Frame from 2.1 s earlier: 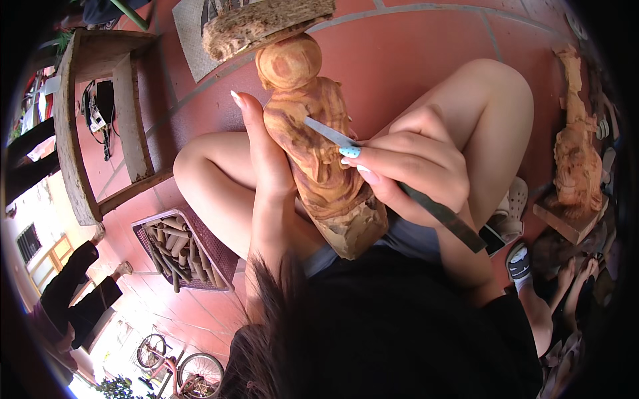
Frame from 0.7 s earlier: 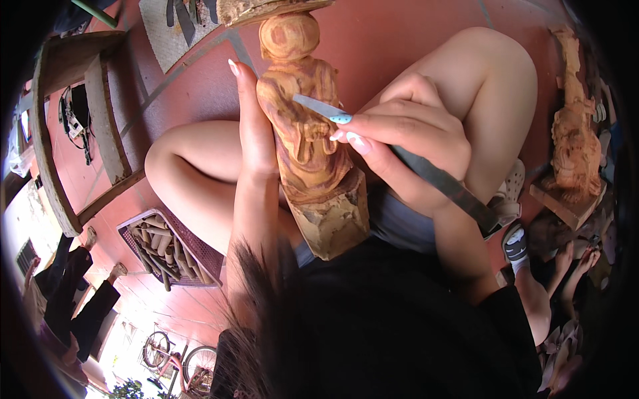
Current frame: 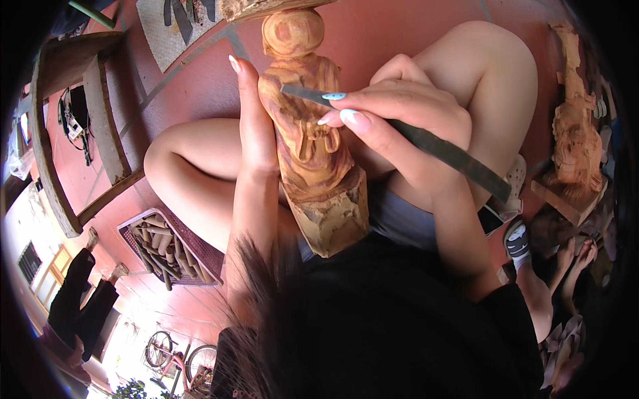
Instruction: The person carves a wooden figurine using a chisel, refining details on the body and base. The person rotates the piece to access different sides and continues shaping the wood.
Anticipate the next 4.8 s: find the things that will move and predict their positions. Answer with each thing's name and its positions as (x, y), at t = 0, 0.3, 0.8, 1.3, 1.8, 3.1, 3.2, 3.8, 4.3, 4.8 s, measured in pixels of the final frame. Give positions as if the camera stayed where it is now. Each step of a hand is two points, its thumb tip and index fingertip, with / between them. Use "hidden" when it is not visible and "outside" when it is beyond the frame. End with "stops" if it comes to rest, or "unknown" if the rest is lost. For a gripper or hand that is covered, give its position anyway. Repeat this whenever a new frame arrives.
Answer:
carved wooden figurine with attached board: (307, 122) (304, 122) (304, 124) (306, 120) (309, 122) (309, 125) (310, 126) (321, 128) (325, 129) (337, 134)
flat dark metal chisel: (401, 128) (406, 133) (409, 137) (401, 132) (411, 142) (439, 118) (437, 116) (437, 125) (451, 128) (477, 151)
left hand: (224, 64)/(302, 56) (221, 65)/(299, 55) (226, 65)/(301, 59) (228, 62)/(304, 53) (228, 62)/(306, 54) (231, 74)/(317, 60) (235, 75)/(318, 61) (251, 70)/(320, 65) (265, 70)/(332, 69) (276, 172)/(338, 77)
right hand: (359, 116)/(344, 105) (362, 122)/(350, 106) (361, 123)/(351, 111) (360, 119)/(350, 108) (363, 127)/(356, 111) (388, 103)/(384, 102) (385, 103)/(381, 103) (399, 102)/(388, 108) (407, 103)/(401, 110) (479, 126)/(428, 120)

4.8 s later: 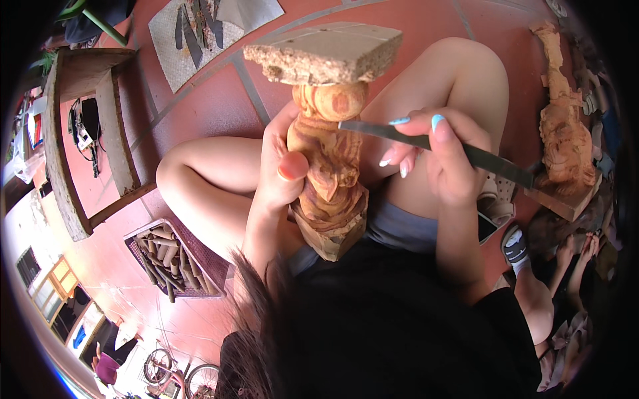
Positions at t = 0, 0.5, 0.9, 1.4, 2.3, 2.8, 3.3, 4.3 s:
carved wooden figurine with attached board: (327, 145) (262, 210) (212, 228) hidden hidden hidden hidden hidden
flat dark metal chisel: (439, 146) (399, 263) (357, 254) (354, 288) (363, 267) (357, 286) (354, 273) (350, 231)
left hand: (278, 171)/(328, 98) (302, 292)/(307, 193) (258, 292)/(198, 183) unknown
right hand: (438, 125)/(397, 126) (396, 265)/(351, 227) (317, 257)/(299, 244) (259, 299)/(289, 293) (263, 285)/(281, 279) (263, 292)/(275, 286) (253, 284)/(259, 278) (245, 260)/(245, 254)

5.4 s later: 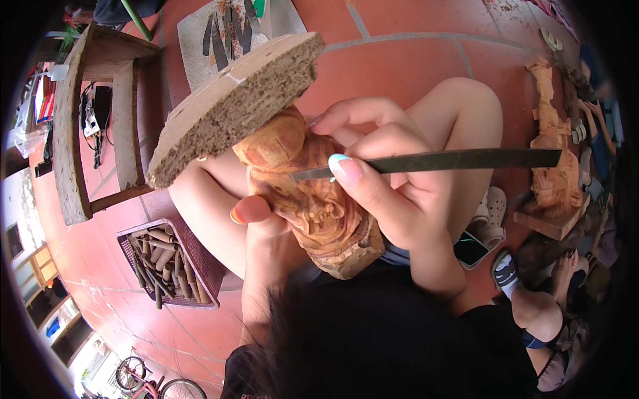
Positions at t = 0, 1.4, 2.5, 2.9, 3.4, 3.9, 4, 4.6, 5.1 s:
carved wooden figurine with attached board: (305, 180) (320, 168) (326, 170) (327, 170) (322, 173) (309, 172) (301, 167) (185, 206) (242, 190)
flat dark metal chisel: (424, 161) (420, 137) (428, 125) (425, 127) (422, 117) (436, 127) (449, 130) (310, 229) (313, 239)
left hand: (255, 216)/(278, 112) (271, 167)/(317, 123) (266, 172)/(329, 132) (265, 172)/(336, 132) (249, 182)/(328, 136) (232, 185)/(322, 118) (219, 194)/(309, 109) (149, 270)/(191, 132) (257, 238)/(243, 161)
right hand: (336, 170)/(341, 172) (353, 139)/(353, 142) (360, 134)/(359, 138) (360, 136)/(356, 141) (360, 128)/(357, 134) (382, 123)/(380, 119) (393, 124)/(386, 117) (248, 239)/(251, 199) (257, 233)/(259, 215)

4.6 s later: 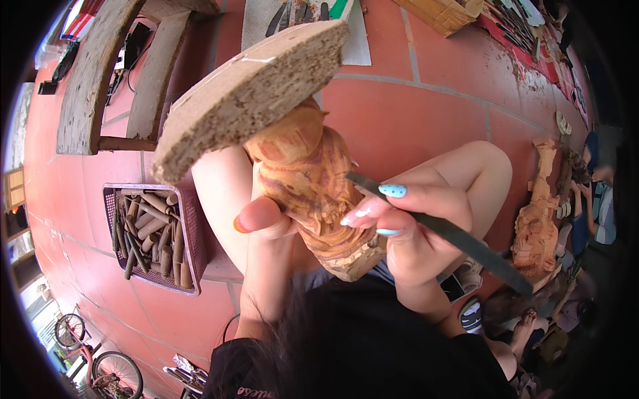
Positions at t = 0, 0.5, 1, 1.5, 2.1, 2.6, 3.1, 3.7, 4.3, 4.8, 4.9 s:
carved wooden figurine with attached board: (305, 180) (325, 182) (335, 179) (327, 178) (327, 174) (342, 183) (354, 209) (271, 183) (288, 191) (309, 222) (318, 224)
flat dark metal chisel: (441, 227) (424, 238) (405, 256) (385, 254) (489, 217) (502, 234) (486, 201) (498, 200) (416, 192) (381, 188) (397, 187)
left hand: (252, 241)/(305, 107) (339, 232)/(324, 155) (263, 181)/(298, 126) (263, 173)/(298, 121) (356, 205)/(309, 135) (335, 218)/(322, 158) (307, 225)/(297, 147) (249, 168)/(221, 135) (259, 190)/(252, 171) (297, 249)/(282, 221) (316, 256)/(294, 224)
right hand: (365, 229)/(388, 194) (356, 226)/(367, 211) (353, 227)/(368, 223) (343, 225)/(355, 222) (468, 213)/(455, 179) (512, 255)/(488, 225) (507, 228)/(473, 169) (499, 202)/(473, 185) (400, 187)/(401, 177) (370, 165)/(367, 187) (384, 166)/(371, 189)

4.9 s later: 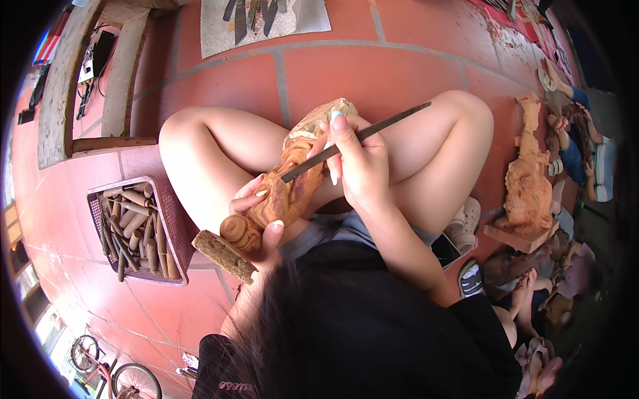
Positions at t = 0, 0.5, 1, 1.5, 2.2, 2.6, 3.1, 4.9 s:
carved wooden figurine with attached board: (283, 190) (313, 177) (285, 160) (308, 153) (337, 126) (340, 125) (344, 125) (348, 122)
flat dark metal chisel: (357, 138) (372, 124) (349, 113) (400, 106) (429, 162) (427, 165) (424, 179) (419, 170)
left hand: (283, 223)/(259, 193) (314, 212)/(284, 164) (312, 167)/(309, 133) (283, 158)/(331, 152) (358, 161)/(354, 143) (360, 160)/(358, 143) (330, 119)/(352, 132) (339, 109)/(351, 120)
right hand: (339, 117)/(330, 143) (364, 102)/(347, 122) (332, 98)/(324, 120) (385, 91)/(350, 81) (395, 145)/(394, 136) (395, 150)/(389, 142) (398, 156)/(393, 151) (393, 143)/(388, 137)

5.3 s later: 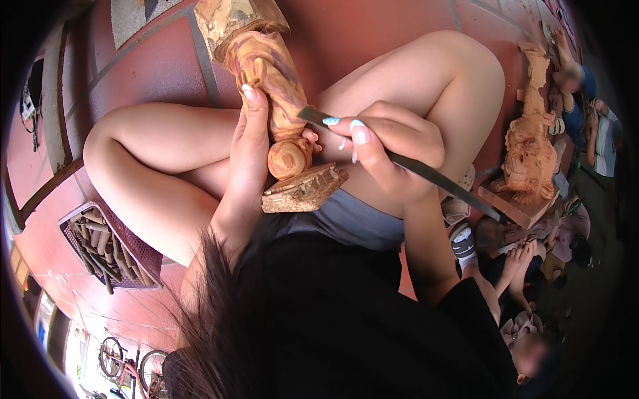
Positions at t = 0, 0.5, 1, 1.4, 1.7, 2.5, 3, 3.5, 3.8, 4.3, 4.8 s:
carved wooden figurine with attached board: (272, 92) (264, 96) (269, 94) (271, 92) (272, 90) (279, 87) (279, 79) (280, 76) (264, 79) (276, 80) (278, 84)
flat dark metal chisel: (401, 160) (393, 169) (376, 183) (388, 185) (389, 164) (398, 168) (412, 135) (413, 116) (413, 114) (388, 140) (372, 182)
left hand: (245, 88)/(286, 97) (226, 94)/(296, 115) (236, 93)/(289, 100) (242, 89)/(287, 93) (289, 112)/(286, 92) (283, 117)/(258, 73) (237, 91)/(299, 92) (246, 93)/(303, 87) (263, 100)/(283, 92) (309, 126)/(261, 78) (313, 132)/(263, 77)
right hand: (353, 124)/(339, 121) (352, 137)/(331, 131) (340, 147)/(327, 137) (349, 146)/(336, 139) (348, 126)/(338, 119) (346, 129)/(348, 134) (372, 98)/(352, 96) (373, 82)/(347, 84) (382, 80)/(352, 81) (342, 105)/(329, 97) (336, 143)/(322, 128)

